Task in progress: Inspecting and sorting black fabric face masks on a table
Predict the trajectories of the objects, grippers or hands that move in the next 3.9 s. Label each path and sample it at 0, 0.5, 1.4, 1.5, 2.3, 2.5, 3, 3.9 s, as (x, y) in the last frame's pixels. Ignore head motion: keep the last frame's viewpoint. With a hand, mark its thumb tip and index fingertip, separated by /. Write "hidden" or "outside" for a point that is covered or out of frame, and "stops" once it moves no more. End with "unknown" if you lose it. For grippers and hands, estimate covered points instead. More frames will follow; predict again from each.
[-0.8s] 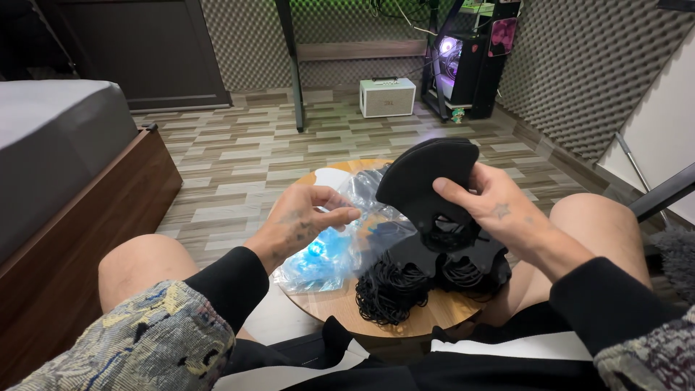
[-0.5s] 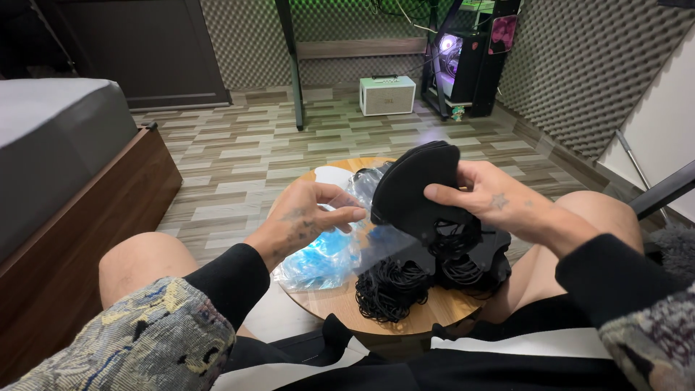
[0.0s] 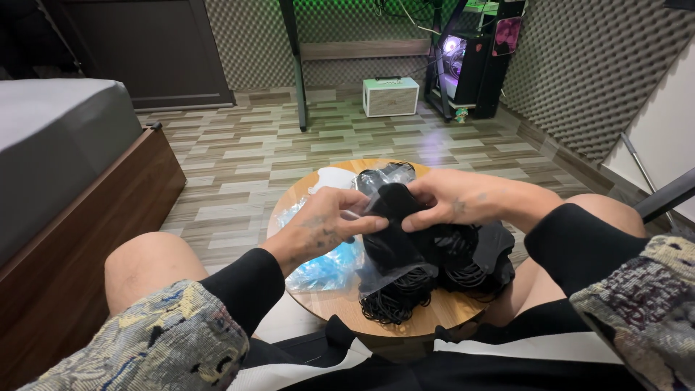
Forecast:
stack of black face masks: (395, 228) (391, 236) (381, 217) (379, 219) (364, 209) (347, 195) (391, 209) (395, 225)
clear plastic bag: (392, 245) (391, 238) (385, 222) (385, 222) (366, 208) (345, 190) (392, 205) (400, 221)
left hand: (387, 227)/(382, 219) (379, 195)/(354, 146) (376, 211)/(370, 207) (382, 214)/(376, 209) (379, 197)/(359, 202) (358, 182)/(333, 190) (369, 185)/(366, 191) (369, 223)/(375, 212)
right hand: (405, 228)/(405, 222) (408, 226)/(417, 228) (398, 213)/(391, 214) (394, 215)/(388, 215) (410, 182)/(407, 190) (444, 207)/(439, 215) (415, 217)/(419, 209) (472, 197)/(467, 206)

